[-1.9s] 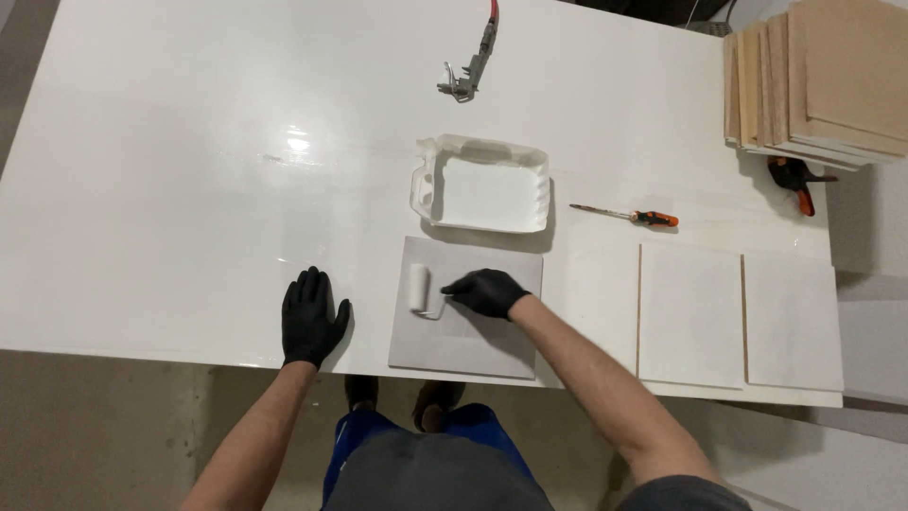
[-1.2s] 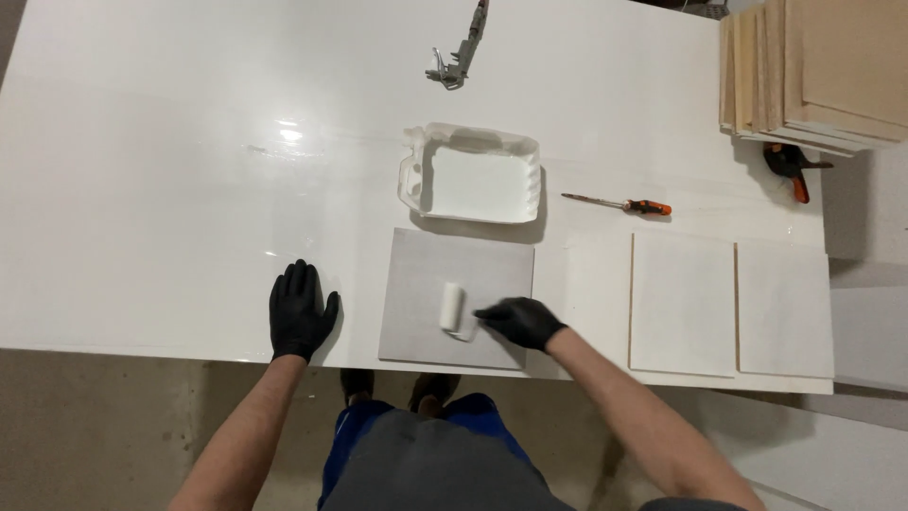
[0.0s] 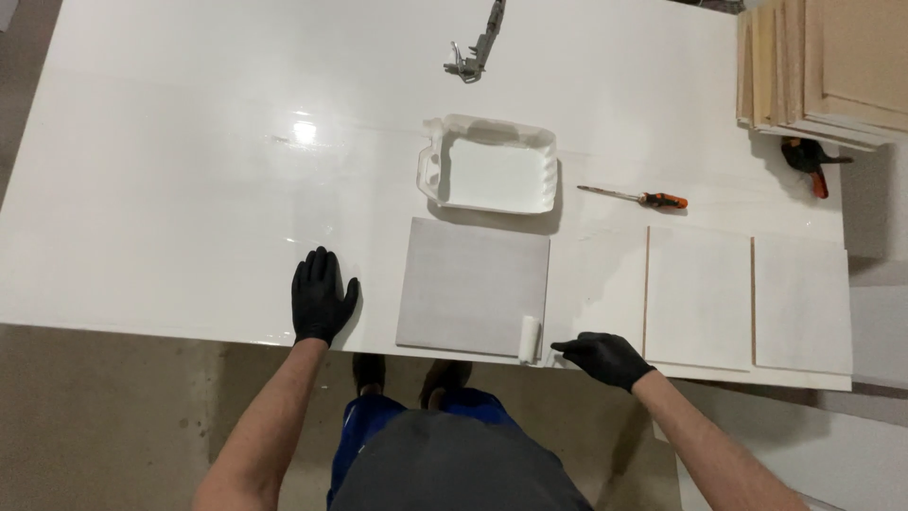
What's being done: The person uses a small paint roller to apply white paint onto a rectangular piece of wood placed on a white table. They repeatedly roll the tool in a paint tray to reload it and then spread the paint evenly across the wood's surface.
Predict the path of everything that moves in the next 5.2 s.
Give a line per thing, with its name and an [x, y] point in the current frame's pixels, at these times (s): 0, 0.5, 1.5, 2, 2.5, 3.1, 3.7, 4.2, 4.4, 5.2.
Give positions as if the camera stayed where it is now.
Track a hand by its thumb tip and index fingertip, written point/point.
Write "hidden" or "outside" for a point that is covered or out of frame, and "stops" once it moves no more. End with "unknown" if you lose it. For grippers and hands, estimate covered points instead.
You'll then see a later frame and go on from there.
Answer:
small white paint roller: [529, 341] [501, 343] [462, 309] [548, 320] [409, 275] [525, 253] [505, 245] [510, 179] [499, 152] [499, 151]
right hand: [570, 357]/[560, 347] [537, 360]/[527, 350] [496, 320]/[491, 312] [588, 332]/[578, 323] [438, 285]/[433, 277] [557, 266]/[551, 257] [537, 254]/[531, 247] [520, 201]/[518, 191] [505, 170]/[505, 161] [502, 170]/[502, 163]

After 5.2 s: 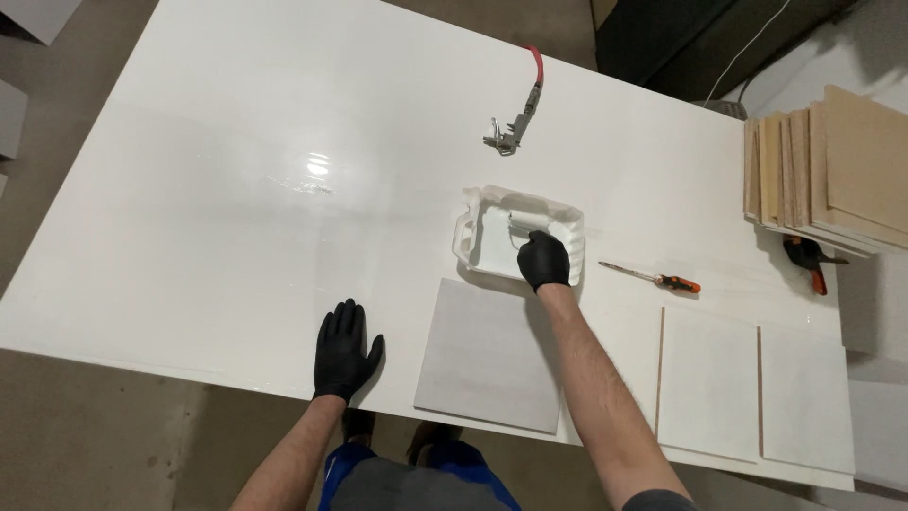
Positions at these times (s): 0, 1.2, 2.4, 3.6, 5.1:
small white paint roller: [529, 223] [533, 224] [522, 215] [529, 212] [548, 296]
left hand: [380, 335]/[360, 306] [374, 332]/[359, 307] [474, 225]/[468, 230] [476, 227]/[470, 232] [453, 233]/[438, 233]
right hand: [531, 242]/[530, 234] [534, 255]/[533, 242] [519, 238]/[520, 227] [526, 242]/[531, 226] [565, 344]/[555, 333]

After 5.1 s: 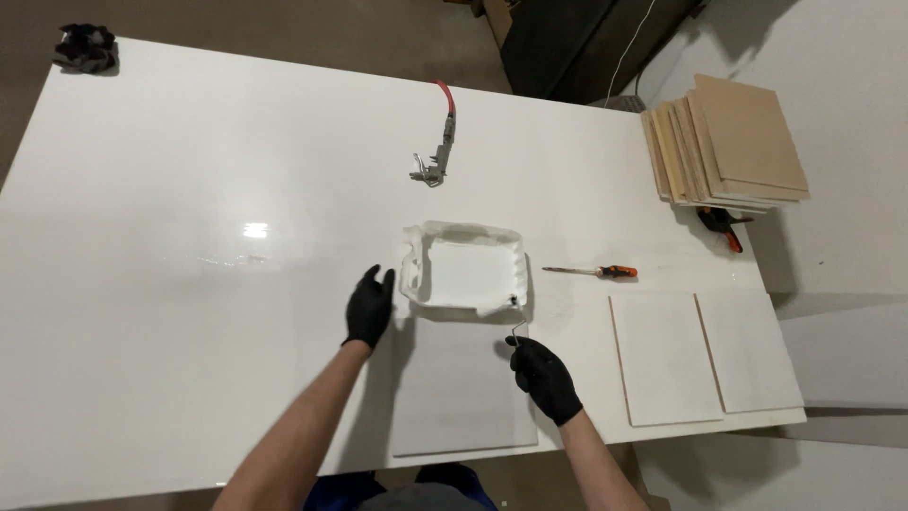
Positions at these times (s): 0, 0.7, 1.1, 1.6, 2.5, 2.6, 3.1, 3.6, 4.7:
small white paint roller: [497, 307] [490, 338] [479, 361] [509, 363] [432, 331] [434, 338] [432, 328] [420, 341] [437, 429]
left hand: [391, 267]/[378, 269] [325, 369]/[290, 362] stops
right hand: [522, 350]/[511, 341] [525, 379]/[507, 375] [517, 368]/[500, 363] [547, 372]/[536, 371] [457, 359]/[447, 344] [446, 378]/[439, 357] [426, 365]/[429, 345] [409, 379]/[415, 360] [460, 466]/[457, 449]

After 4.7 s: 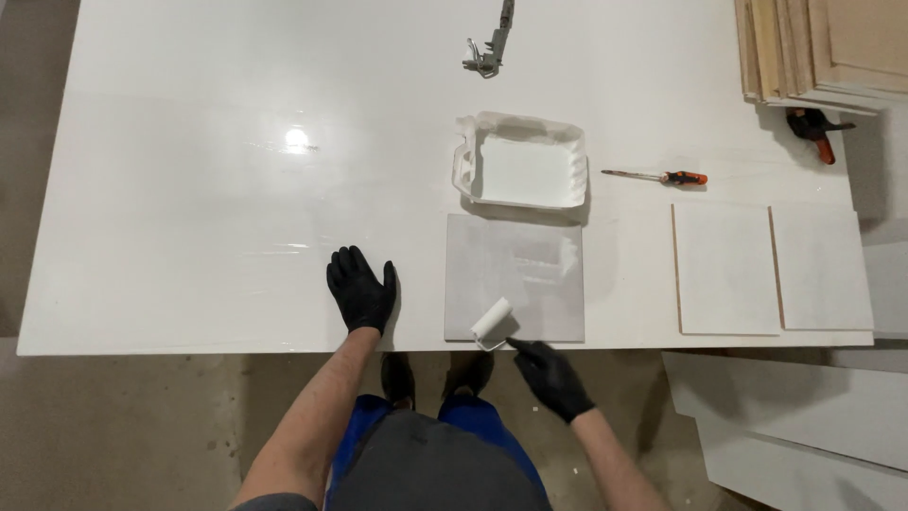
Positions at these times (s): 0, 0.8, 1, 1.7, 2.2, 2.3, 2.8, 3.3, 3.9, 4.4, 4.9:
small white paint roller: [492, 319] [457, 319] [536, 322] [507, 274] [488, 236] [492, 282] [475, 227] [571, 239] [571, 276] [572, 298] [574, 338]
right hand: [514, 352]/[511, 339] [499, 329]/[490, 320] [574, 334]/[563, 326] [524, 303]/[521, 294] [488, 272]/[487, 257] [493, 321]/[493, 304] [506, 231]/[502, 225] [591, 265]/[586, 254] [562, 309]/[564, 298] [565, 334]/[565, 323] [569, 375]/[567, 360]

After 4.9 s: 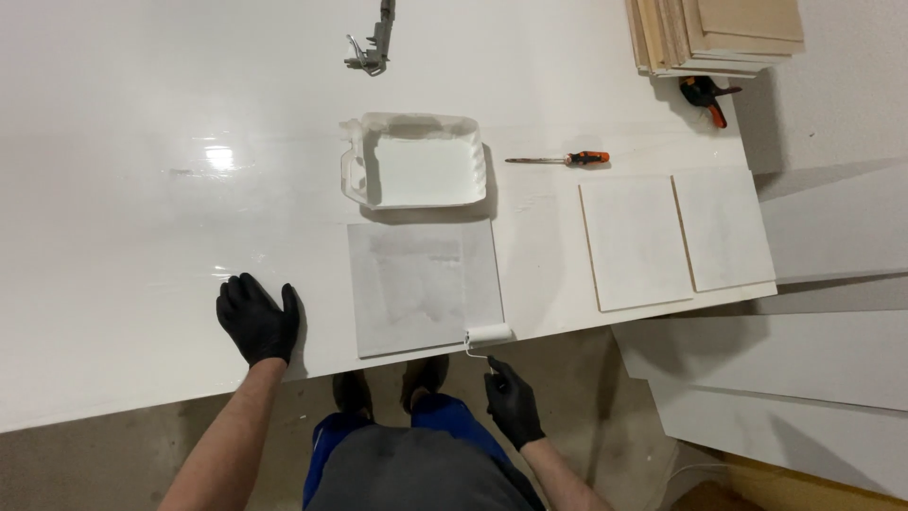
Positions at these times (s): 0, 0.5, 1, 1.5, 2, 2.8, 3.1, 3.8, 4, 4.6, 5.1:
small white paint roller: [490, 335] [464, 320] [446, 306] [425, 305] [407, 303] [369, 238] [376, 339] [407, 341] [368, 353] [462, 336] [496, 330]
right hand: [487, 374]/[486, 358] [459, 361]/[461, 349] [438, 346]/[441, 333] [413, 349]/[420, 332] [396, 348]/[402, 329] [359, 274]/[366, 260] [372, 376]/[381, 369] [439, 370]/[432, 359] [408, 359]/[403, 347] [496, 340]/[490, 335] [530, 335]/[525, 329]

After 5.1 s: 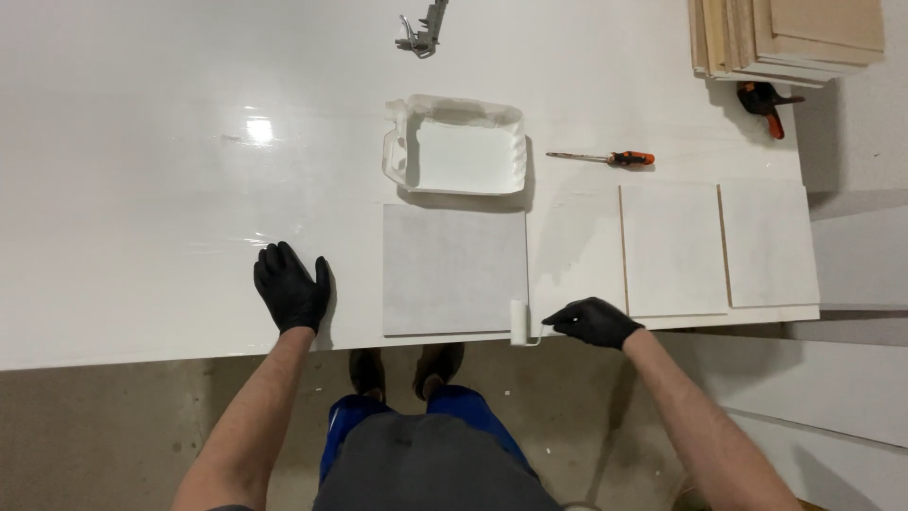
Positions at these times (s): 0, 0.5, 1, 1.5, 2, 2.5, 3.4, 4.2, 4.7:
small white paint roller: [519, 324] [415, 296] [538, 292] [388, 270] [507, 246] [470, 242] [386, 218] [519, 226] [520, 318]
right hand: [554, 331]/[549, 325] [447, 305]/[439, 295] [571, 302]/[567, 293] [417, 278]/[414, 270] [538, 258]/[535, 251] [499, 252]/[496, 245] [411, 223]/[412, 215] [532, 259]/[530, 242] [517, 363]/[518, 342]

